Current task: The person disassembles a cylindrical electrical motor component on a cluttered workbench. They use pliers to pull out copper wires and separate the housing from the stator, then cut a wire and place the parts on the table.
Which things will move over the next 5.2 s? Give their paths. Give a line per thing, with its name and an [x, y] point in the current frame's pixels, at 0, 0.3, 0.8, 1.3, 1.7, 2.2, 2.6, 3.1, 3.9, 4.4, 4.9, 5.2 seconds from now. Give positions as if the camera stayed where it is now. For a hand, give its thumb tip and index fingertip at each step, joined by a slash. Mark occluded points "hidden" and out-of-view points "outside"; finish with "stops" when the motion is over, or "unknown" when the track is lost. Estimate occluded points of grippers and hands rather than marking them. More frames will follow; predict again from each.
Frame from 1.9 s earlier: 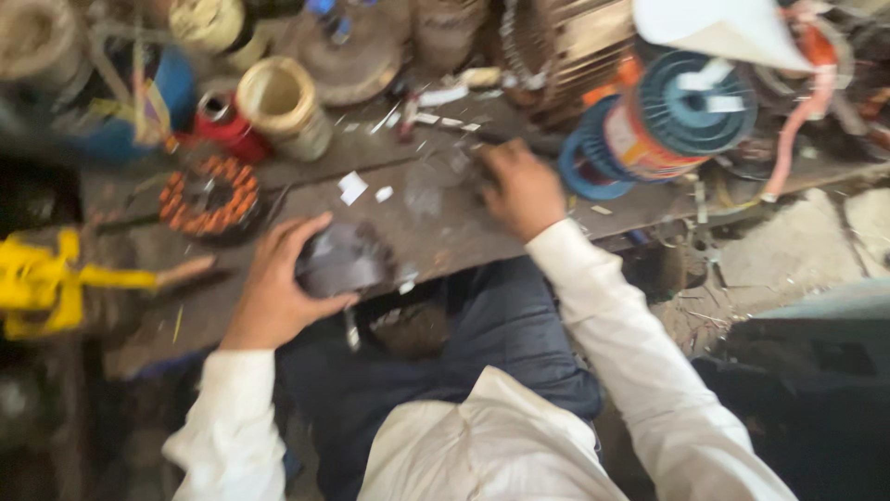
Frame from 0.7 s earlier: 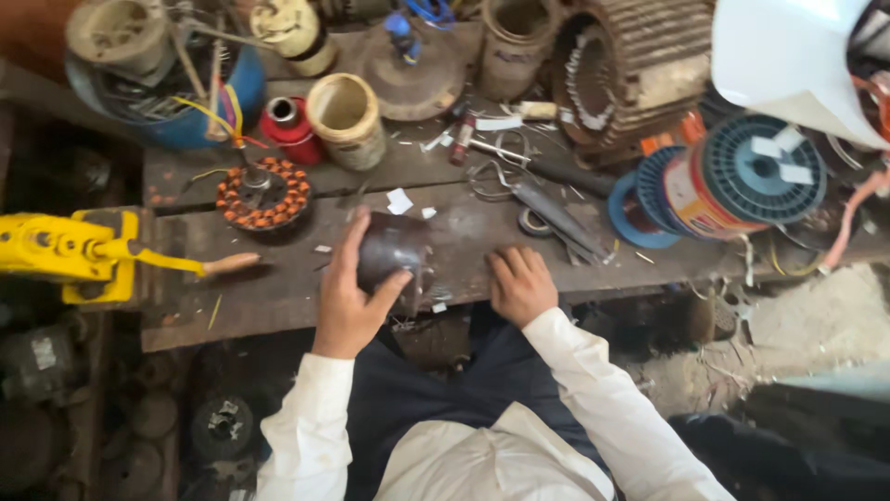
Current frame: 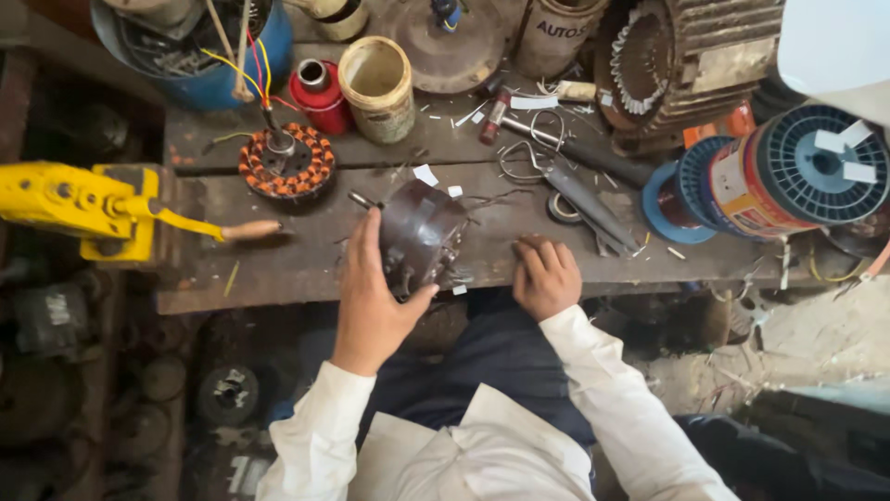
left hand: [435, 288]/[372, 208] [435, 272]/[385, 189] [453, 276]/[381, 211] [443, 278]/[373, 209] [445, 276]/[372, 208] [446, 275]/[374, 209] [449, 275]/[374, 207] [451, 274]/[377, 213] [446, 221]/[417, 192] [452, 203]/[416, 173] [441, 190]/[418, 172] [437, 193]/[415, 173]
right hand: [524, 262]/[518, 244] [474, 258]/[480, 248] [460, 249]/[463, 242] [450, 249]/[452, 237] [462, 255]/[455, 226] [457, 242]/[458, 230] [456, 249]/[460, 226] [480, 247]/[480, 235] [487, 235]/[491, 214] [469, 214]/[473, 201] [486, 228]/[486, 186] [581, 266]/[668, 221]

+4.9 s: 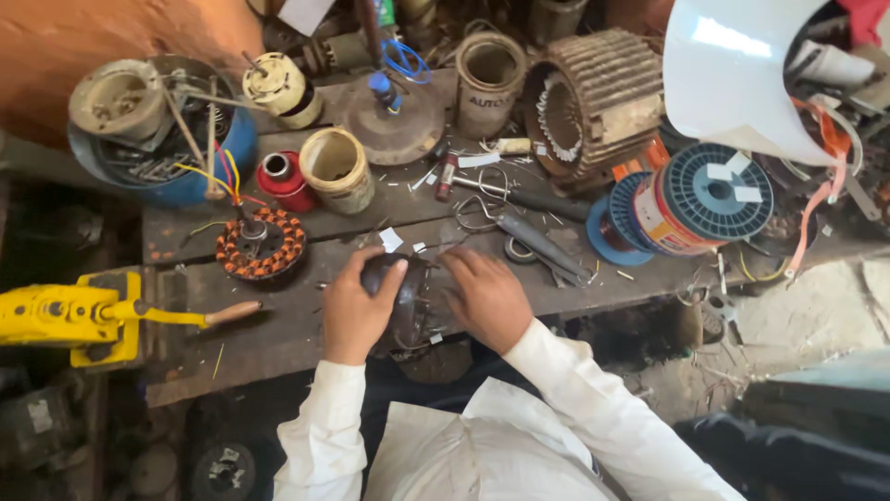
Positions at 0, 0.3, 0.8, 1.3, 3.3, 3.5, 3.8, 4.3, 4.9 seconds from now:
dark cylindrical motor with shaft: [398, 292] [401, 300] [403, 301] [405, 296] [416, 315] [412, 316] [415, 315] [424, 312] [404, 315]
metal pliers: hidden hidden hidden hidden hidden hidden [567, 426] [566, 418] [507, 370]
left hand: [404, 266]/[383, 251] [402, 269]/[381, 252] [395, 269]/[378, 255] [400, 263]/[381, 247] [441, 287]/[423, 267] [439, 287]/[421, 263] [439, 284]/[420, 262] [448, 282]/[422, 255] [448, 319]/[434, 275]
right hand: [450, 294]/[443, 258] [536, 321]/[597, 276] [533, 343]/[574, 305] [787, 393]/[824, 384] unknown

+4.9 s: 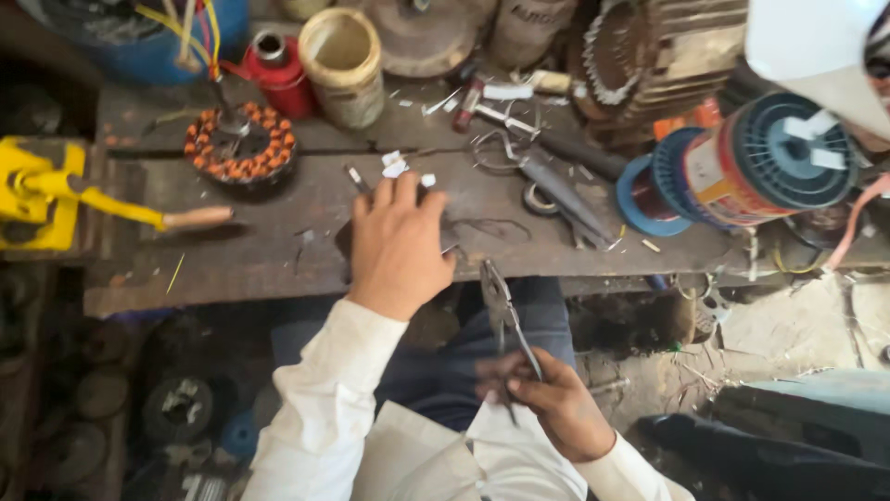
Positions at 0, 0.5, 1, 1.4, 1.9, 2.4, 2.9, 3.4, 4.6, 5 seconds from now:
dark cylindrical motor with shaft: [400, 239] [394, 238] [393, 234] [390, 236] [393, 241] [393, 237] [394, 238] [384, 233] [420, 243] [424, 234]
metal pliers: [502, 317] [482, 306] [487, 298] [494, 296] [491, 305] [495, 293] [512, 353] [513, 401] [509, 426] [509, 426]
left hand: [449, 252]/[440, 199] [452, 255]/[440, 203] [455, 253]/[437, 199] [449, 248]/[433, 200] [451, 253]/[431, 206] [452, 247]/[434, 204] [461, 250]/[474, 216] [464, 245]/[464, 235] [442, 199]/[428, 181] [445, 205]/[432, 191]
right hand: [519, 382]/[507, 362] [514, 350]/[488, 344] [500, 352]/[501, 346] [509, 341]/[505, 331] [501, 358]/[488, 356] [512, 345]/[510, 329] [526, 397]/[523, 368] [547, 452]/[531, 405] [482, 253]/[476, 242] [498, 236]/[491, 229]

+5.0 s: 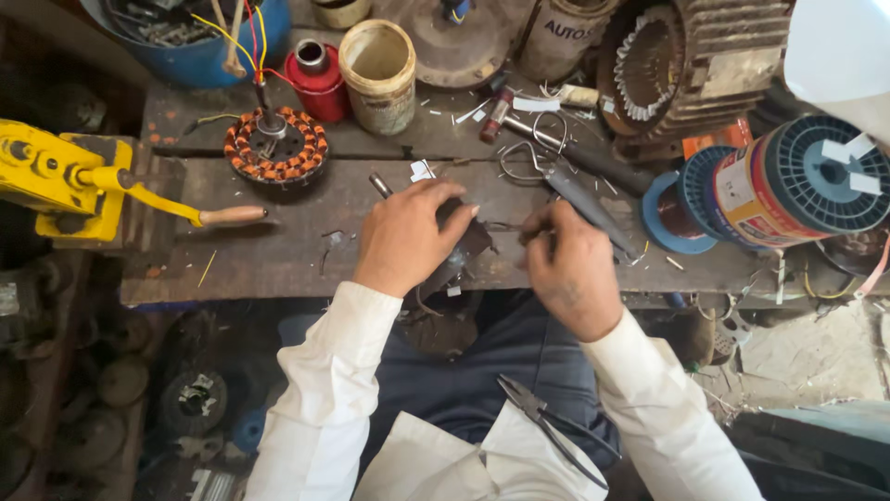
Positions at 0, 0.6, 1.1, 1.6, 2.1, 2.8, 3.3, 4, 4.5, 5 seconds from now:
right hand: [520, 246]/[513, 238] [523, 246]/[516, 243] [510, 249]/[509, 242] [512, 251]/[511, 245] [497, 257]/[502, 250] [490, 254]/[509, 249] [494, 257]/[513, 243] [493, 254]/[506, 250] stops

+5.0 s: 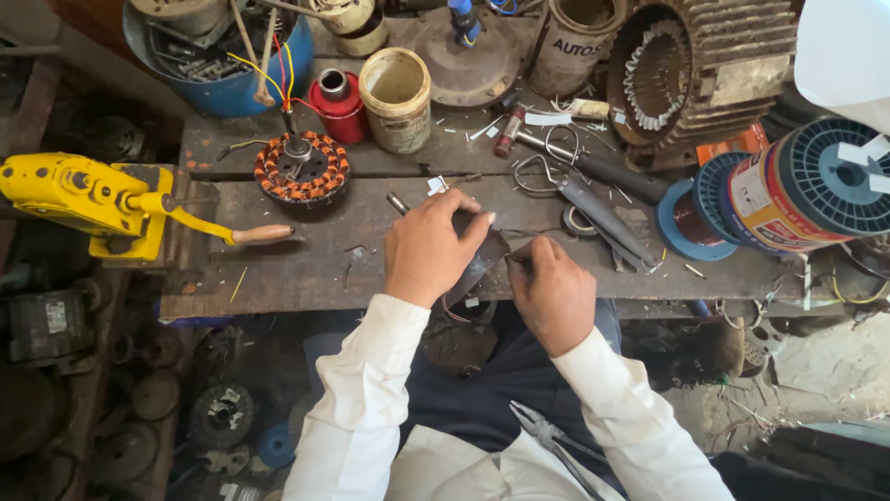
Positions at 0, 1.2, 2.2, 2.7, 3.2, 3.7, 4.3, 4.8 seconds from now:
dark cylindrical motor with shaft: [469, 253] [463, 251] [457, 254] [457, 253] [456, 256] [457, 255] [459, 254] [450, 254]
left hand: [489, 217]/[470, 211] [484, 215]/[467, 210] [469, 209]/[455, 208] stops
right hand: [511, 263]/[526, 259] [513, 257]/[519, 260] [505, 254]/[518, 250] [502, 248]/[518, 244] [507, 248]/[514, 250] [513, 244]/[513, 247] [504, 250]/[506, 239] [515, 260]/[526, 253]

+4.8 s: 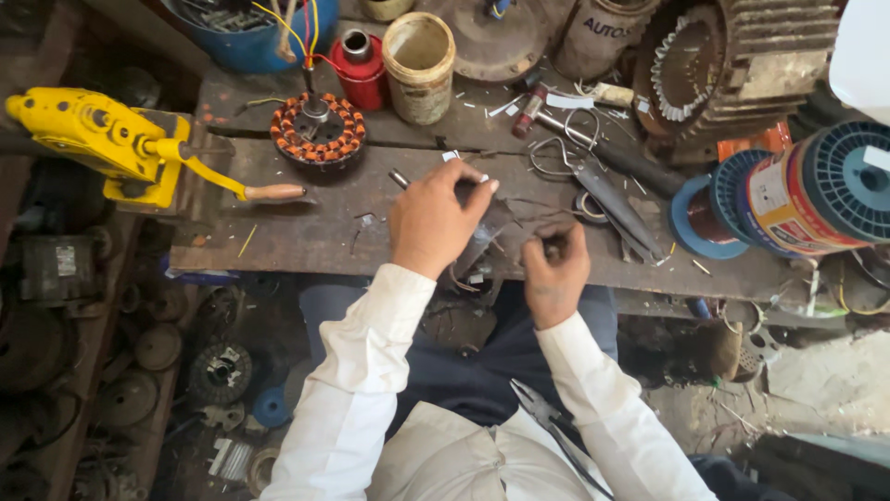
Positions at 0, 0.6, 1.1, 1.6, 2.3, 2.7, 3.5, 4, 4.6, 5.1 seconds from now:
dark cylindrical motor with shaft: [467, 227] [469, 231] [472, 246] [471, 222] [471, 225] [478, 222] stops
metal pliers: [545, 416] [545, 416] [545, 416] [545, 416] [555, 429] [561, 342] [548, 300] stops
left hand: [494, 186]/[476, 183] [487, 184]/[471, 178] [485, 183]/[468, 178] [495, 255]/[446, 188] [489, 261]/[474, 196] [491, 257]/[476, 193] [496, 247]/[478, 196] [498, 250]/[476, 199] stops
right hand: [531, 242]/[542, 236] [577, 246]/[578, 237] [578, 250]/[577, 240] [594, 259]/[601, 239] [588, 474]/[590, 453] [575, 416]/[562, 397] [549, 339]/[548, 360] [555, 340]/[561, 342] [559, 359]/[540, 333] [567, 349]/[547, 336]

